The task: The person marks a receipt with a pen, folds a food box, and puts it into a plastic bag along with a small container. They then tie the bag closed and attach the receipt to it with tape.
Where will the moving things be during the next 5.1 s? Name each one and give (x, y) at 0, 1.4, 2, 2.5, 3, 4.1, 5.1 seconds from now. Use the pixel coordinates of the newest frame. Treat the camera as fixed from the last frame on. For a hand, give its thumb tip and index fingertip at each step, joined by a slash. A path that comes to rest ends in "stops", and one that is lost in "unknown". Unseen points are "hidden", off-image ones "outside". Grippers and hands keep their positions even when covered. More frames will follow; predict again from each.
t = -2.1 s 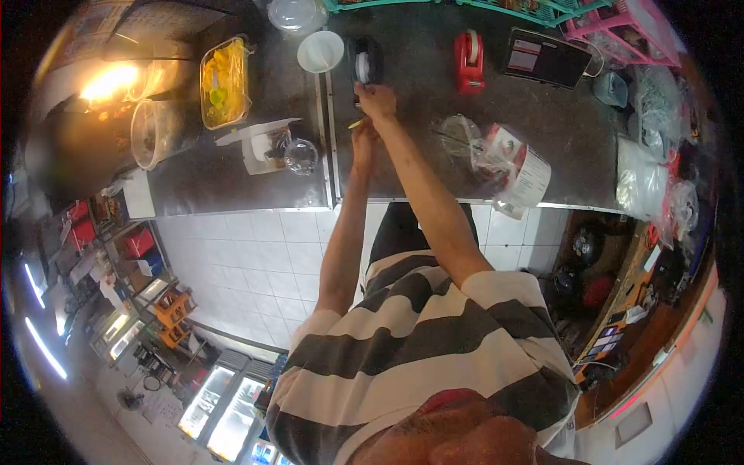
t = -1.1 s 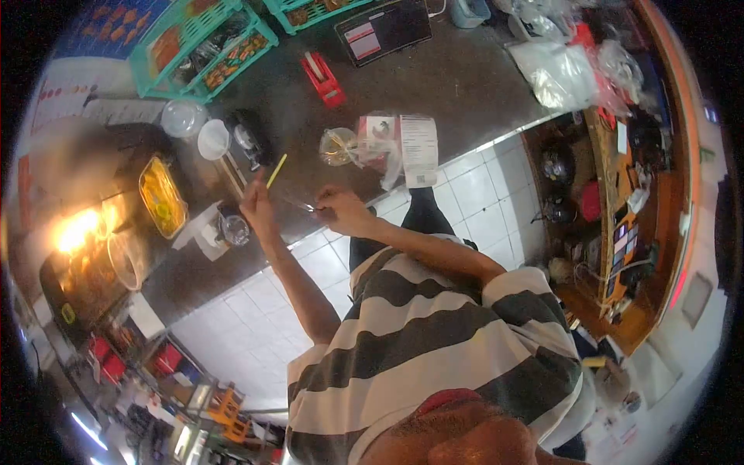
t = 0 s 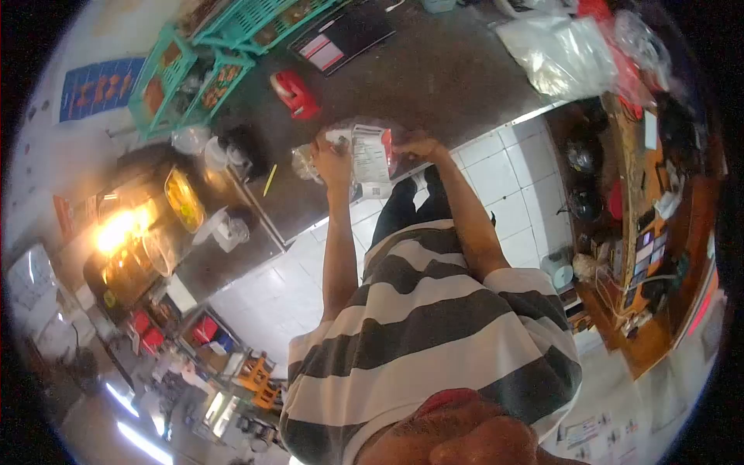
bagged food box with receipt: (358, 155) (674, 149) (655, 125) stops
clear plastic carrier bag: hidden hidden (632, 95) (632, 95) (615, 94) (635, 84) (621, 104)
left hand: (344, 143)/(327, 131) (456, 108)/(448, 100) (488, 135)/(480, 132) (486, 154)/(480, 149) (517, 140)/(510, 134) (629, 77)/(627, 69) (587, 90)/(585, 69)
right hand: (391, 149)/(402, 152) (682, 154)/(684, 147) (668, 126)/(670, 128) (598, 83)/(597, 72) (621, 88)/(614, 83) (624, 82)/(618, 71) (641, 96)/(635, 91)

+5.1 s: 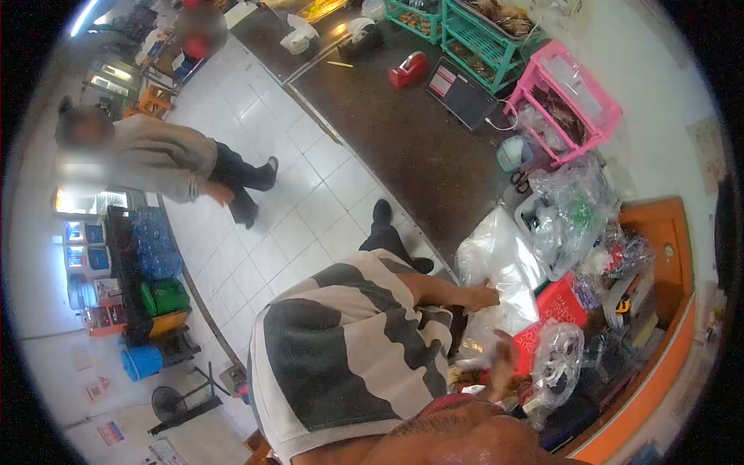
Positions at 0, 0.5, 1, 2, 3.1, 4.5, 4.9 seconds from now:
clear plastic carrier bag: (482, 335) (510, 317) (435, 284) (413, 252) (450, 167) (410, 172) (421, 184)
left hand: (481, 312)/(501, 304) (499, 318)/(516, 311) (421, 262)/(456, 264) (395, 204)/(403, 209) (438, 165)/(441, 153) (376, 136)/(383, 143) (375, 146)/(385, 146)
right hand: (501, 345)/(503, 339) (516, 328)/(528, 325) (473, 310)/(464, 323) (463, 310)/(459, 302) (465, 206)/(486, 202) (440, 212)/(440, 209) (461, 213)/(460, 203)

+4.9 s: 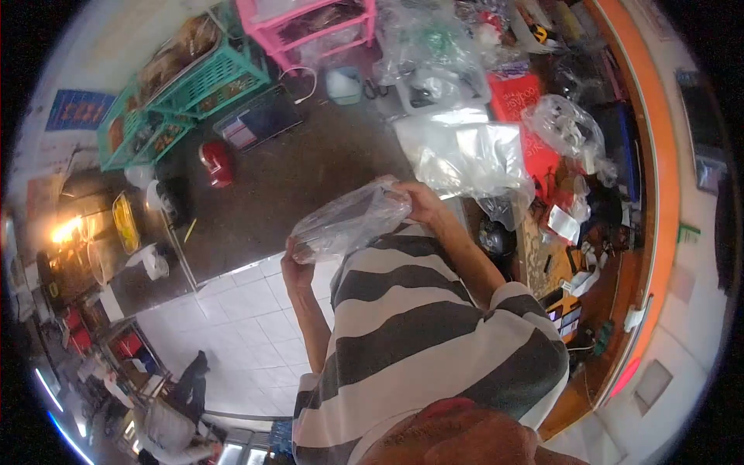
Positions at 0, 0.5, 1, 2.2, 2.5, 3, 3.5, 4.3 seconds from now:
clear plastic carrier bag: (351, 221) (349, 218) (344, 217) (243, 222) (257, 216) (286, 192) stops
large clear bag of green utensils: (430, 44) (430, 44) (430, 44) (430, 44) (430, 44) (430, 44) (425, 30) (425, 4)
left hand: (293, 247)/(295, 236) (310, 239)/(307, 236) (314, 238)/(310, 230) (238, 258)/(238, 249) (228, 246)/(225, 232) (260, 222)/(263, 217) (266, 231)/(268, 227) (267, 231)/(274, 223)
right hand: (395, 189)/(383, 182) (454, 79)/(460, 74) (477, 68)/(477, 63) (256, 210)/(250, 198) (267, 194)/(269, 179) (386, 98)/(386, 90) (418, 7)/outside outside

